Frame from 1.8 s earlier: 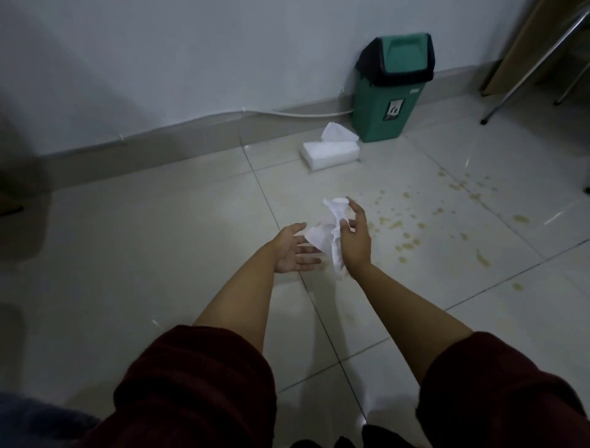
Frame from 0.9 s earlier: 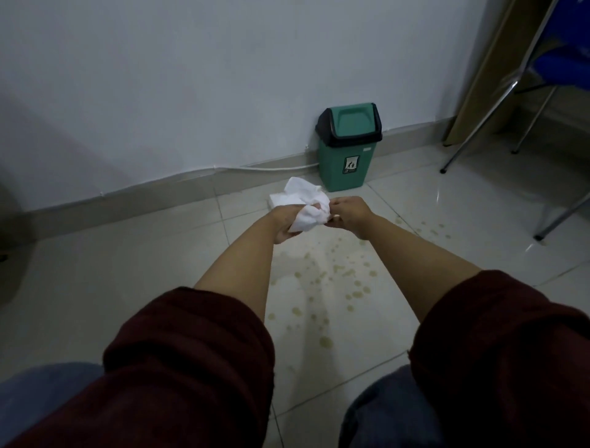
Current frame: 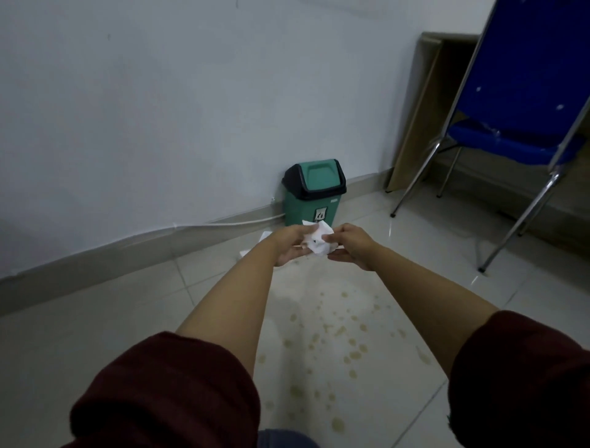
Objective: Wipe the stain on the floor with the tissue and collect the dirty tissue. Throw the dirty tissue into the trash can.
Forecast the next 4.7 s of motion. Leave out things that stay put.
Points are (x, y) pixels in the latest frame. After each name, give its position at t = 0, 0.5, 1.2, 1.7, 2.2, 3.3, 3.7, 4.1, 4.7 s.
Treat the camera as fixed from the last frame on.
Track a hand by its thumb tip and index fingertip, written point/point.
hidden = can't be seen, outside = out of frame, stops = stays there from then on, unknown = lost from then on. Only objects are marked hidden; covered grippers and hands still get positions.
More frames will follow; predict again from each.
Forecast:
crumpled white tissue: (318, 237) (316, 195) (338, 180) (323, 184) hidden hidden hidden hidden hidden
white tissue pack: (251, 251) (251, 251) (251, 251) (251, 251) (251, 251) (283, 246) (277, 249) (282, 243) (294, 238)
white tissue sheet: (272, 240) (272, 240) (272, 240) (272, 240) (272, 240) (272, 240) (268, 241) (281, 224) (288, 218)
left hand: (317, 226)/(319, 232) (309, 199)/(314, 198) (318, 196)/(314, 195) (311, 190)/(306, 178) (311, 181)/(306, 161) (264, 255)/(254, 247) (270, 260)/(256, 252) (264, 252)/(249, 246) (287, 246)/(267, 241)
right hand: (322, 238)/(328, 237) (312, 206)/(323, 193) (339, 184)/(344, 177) (332, 183)/(326, 178) (319, 182)/(320, 194) (275, 248)/(273, 228) (270, 234)/(268, 236) (279, 207)/(275, 211) (282, 195)/(278, 198)

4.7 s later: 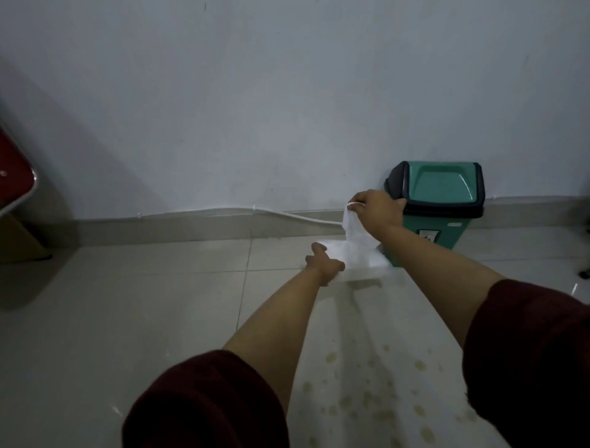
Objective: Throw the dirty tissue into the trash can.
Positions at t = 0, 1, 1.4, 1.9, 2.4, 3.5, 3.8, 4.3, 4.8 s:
white tissue pack: (355, 260) (341, 270) stops
white tissue sheet: (358, 231) (342, 237) (320, 280) (303, 358) outside outside outside outside outside
left hand: (343, 268)/(325, 252) (333, 255)/(305, 228) (314, 267)/(322, 259) (287, 347)/(295, 348) (228, 437)/outside outside outside outside (301, 379)/(316, 338)
right hand: (358, 200)/(353, 202) (343, 213)/(344, 217) (335, 240)/(343, 250) (328, 324)/(332, 332) (292, 438)/(298, 440) outside outside outside (305, 363)/(308, 344)

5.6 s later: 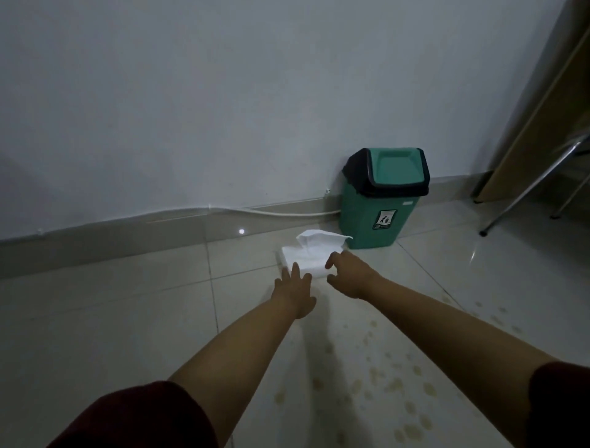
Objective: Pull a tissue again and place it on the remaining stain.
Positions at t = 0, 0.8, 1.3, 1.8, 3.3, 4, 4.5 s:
white tissue sheet: (323, 240) (319, 239) (318, 234) (317, 241) (309, 344) (313, 419) (314, 410)
left hand: (315, 295)/(307, 271) (322, 288)/(321, 261) (322, 291)/(322, 259) (322, 296)/(323, 261) (275, 349)/(276, 338) (276, 431)/(259, 434) (279, 432)/(261, 374)
right hand: (326, 275)/(328, 262) (326, 233)/(322, 221) (319, 247)/(323, 212) (325, 222)/(321, 223) (345, 322)/(347, 327) (352, 391)/(349, 391) (348, 381)/(354, 369)

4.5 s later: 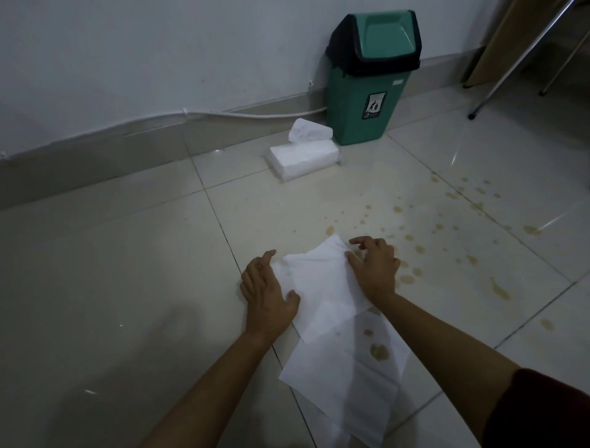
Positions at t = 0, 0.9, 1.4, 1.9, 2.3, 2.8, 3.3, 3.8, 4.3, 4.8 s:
white tissue sheet: (309, 131) (309, 131) (309, 131) (309, 131) (309, 131) (316, 122) (305, 139) (311, 130) (314, 96) (329, 181)
left hand: (294, 293)/(271, 253) (333, 271)/(333, 254) (305, 177)/(298, 159) (304, 180)/(300, 155) (305, 184)/(302, 157) (305, 189)/(301, 158) (306, 186)/(303, 157) (305, 188)/(306, 155) (304, 161)/(292, 145) (312, 187)/(280, 163)
right hand: (350, 252)/(354, 243) (363, 229)/(351, 228) (335, 171)/(328, 168) (326, 160)/(325, 143) (301, 140)/(297, 113) (304, 74)/(305, 77) (317, 148)/(300, 126) (318, 107)/(310, 110) (339, 76)/(328, 74) (341, 167)/(332, 167)

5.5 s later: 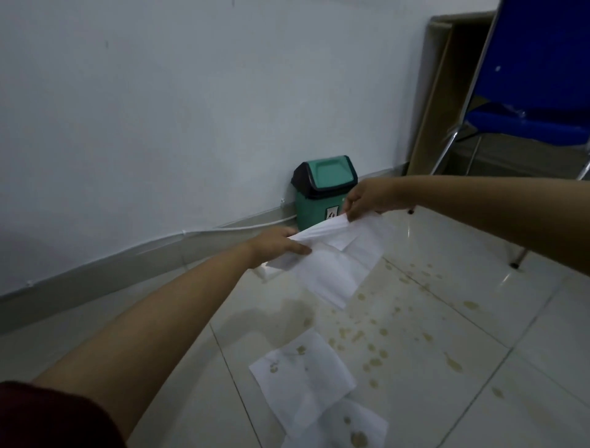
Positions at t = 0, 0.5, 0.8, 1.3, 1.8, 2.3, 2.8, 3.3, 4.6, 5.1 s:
white tissue sheet: (343, 429) (343, 429) (343, 429) (343, 429) (343, 429) (343, 429) (343, 429) (343, 429) (343, 429) outside
white tissue sheet: (301, 380) (301, 380) (301, 380) (301, 380) (301, 380) (301, 380) (301, 380) (286, 386) (281, 375) (274, 365)
white tissue sheet: (336, 255) (358, 311) (360, 342) (346, 332) (332, 345) (339, 335) (336, 333) (327, 336) (310, 338) (313, 340)
left hand: (311, 250)/(310, 243) (337, 315)/(326, 301) (339, 347)/(328, 338) (329, 334)/(322, 324) (308, 333)/(306, 325) (327, 345)/(315, 321) (326, 345)/(312, 321) (317, 354)/(287, 345) (290, 343)/(281, 321) (301, 360)/(300, 335)
right hand: (348, 218)/(345, 220) (371, 286)/(365, 288) (365, 317)/(361, 317) (341, 314)/(339, 313) (345, 326)/(341, 325) (324, 338)/(324, 315) (321, 336)/(320, 312) (310, 340)/(318, 311) (296, 347)/(295, 316) (319, 430)/(306, 364)

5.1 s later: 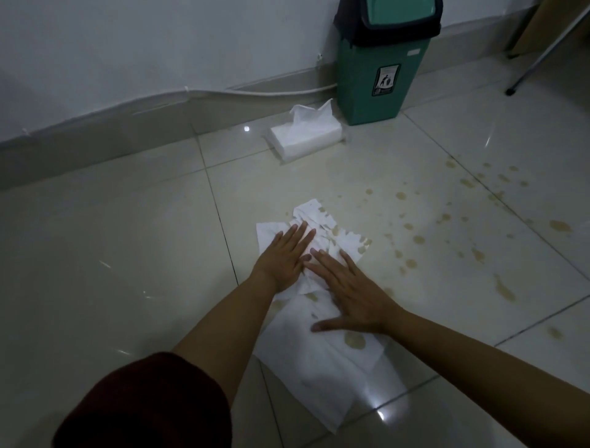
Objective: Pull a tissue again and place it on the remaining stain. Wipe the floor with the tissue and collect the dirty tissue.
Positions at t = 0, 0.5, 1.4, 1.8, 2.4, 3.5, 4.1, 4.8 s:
white tissue sheet: (320, 356) (327, 318) (360, 426) (342, 366) (325, 301) hidden hidden hidden
white tissue sheet: (281, 254) (269, 294) (260, 405) (275, 339) (261, 238) hidden hidden hidden
white tissue sheet: (324, 236) (313, 247) (309, 307) (319, 280) (304, 234) (319, 236) (313, 208) (294, 234)
left hand: (307, 254)/(311, 228) (312, 284)/(305, 253) (316, 352)/(302, 317) (329, 311)/(312, 280) (312, 259)/(292, 229) (285, 228)/(290, 230) (253, 225)/(262, 227) (243, 240)/(250, 241)
right hand: (311, 325)/(309, 258) (321, 273)/(329, 246) (321, 349)/(317, 313) (332, 313)/(336, 279) (314, 258)/(315, 226) (300, 246)/(305, 222) (294, 204)/(289, 188) (275, 258)/(267, 238)

